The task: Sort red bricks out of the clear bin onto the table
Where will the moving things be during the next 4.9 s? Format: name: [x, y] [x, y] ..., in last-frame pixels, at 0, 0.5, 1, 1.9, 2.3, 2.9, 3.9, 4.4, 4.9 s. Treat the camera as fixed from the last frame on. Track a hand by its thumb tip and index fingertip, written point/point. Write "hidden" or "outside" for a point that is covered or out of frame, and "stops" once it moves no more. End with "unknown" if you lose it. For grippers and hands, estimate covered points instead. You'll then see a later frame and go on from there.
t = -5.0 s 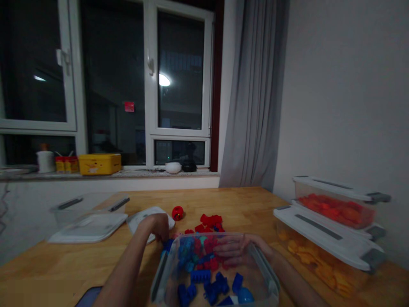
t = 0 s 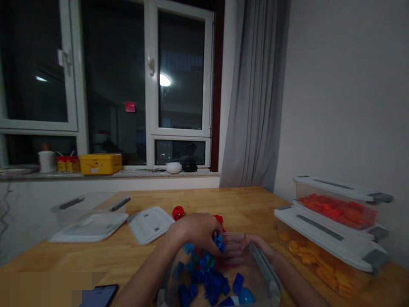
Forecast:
long light blue brick: [219, 242] [219, 245] [214, 272] [216, 277] stops
small blue brick: hidden hidden hidden hidden hidden hidden [218, 227] [223, 264] [225, 267]
left hand: [218, 256]/[219, 244] [218, 264]/[222, 244] [216, 264]/[222, 250] [178, 234]/[186, 229] [178, 237]/[186, 228] [185, 237]/[181, 236] [217, 235]/[224, 229] [216, 272]/[229, 260] [219, 273]/[229, 259]

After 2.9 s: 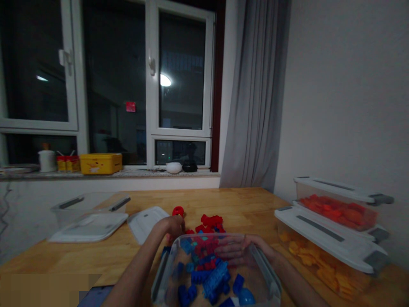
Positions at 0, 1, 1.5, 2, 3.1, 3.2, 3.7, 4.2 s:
small blue brick: hidden [218, 227] [223, 265] [225, 268] [226, 276] stops
left hand: [184, 238]/[181, 236] [218, 235]/[224, 229] [217, 273]/[230, 261] [219, 274]/[229, 259] [187, 238]/[193, 231] [187, 240]/[193, 235] [185, 244]/[190, 240] [189, 241]/[186, 239]

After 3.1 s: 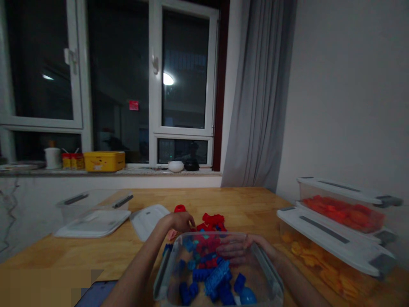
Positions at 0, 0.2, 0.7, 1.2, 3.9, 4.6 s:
left hand: [188, 235]/[195, 229] [188, 238]/[194, 232] [186, 242]/[191, 237] [190, 239]/[187, 237] unknown

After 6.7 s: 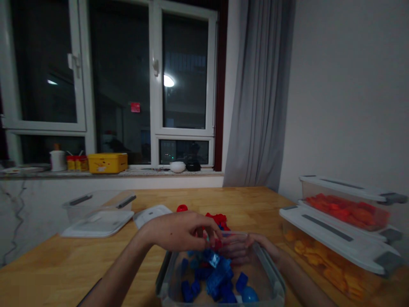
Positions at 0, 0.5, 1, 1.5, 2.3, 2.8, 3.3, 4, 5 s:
square dark blue brick: [171, 245] [171, 245] hidden hidden hidden [194, 212] [214, 236] [200, 294] [200, 294]
left hand: [209, 247]/[221, 243] [188, 226]/[193, 220] [165, 249]/[174, 245] [170, 251]/[174, 248] [175, 242]/[182, 236] [194, 219]/[192, 213] [210, 242]/[210, 241] [197, 226]/[199, 222] [171, 248]/[180, 242]

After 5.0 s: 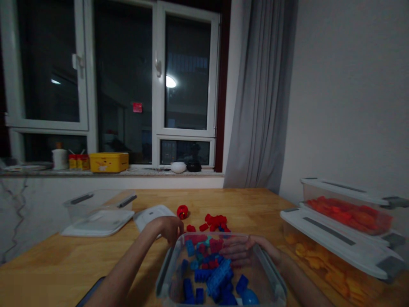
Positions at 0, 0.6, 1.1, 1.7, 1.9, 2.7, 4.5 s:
small cyan brick: hidden hidden hidden [183, 230] [188, 215] [203, 264] [199, 304]
left hand: [171, 248]/[180, 242] [173, 243]/[184, 238] [173, 252]/[171, 243] [177, 230]/[182, 229] [185, 218]/[185, 216] [194, 264]/[203, 256] [184, 238]/[182, 241]

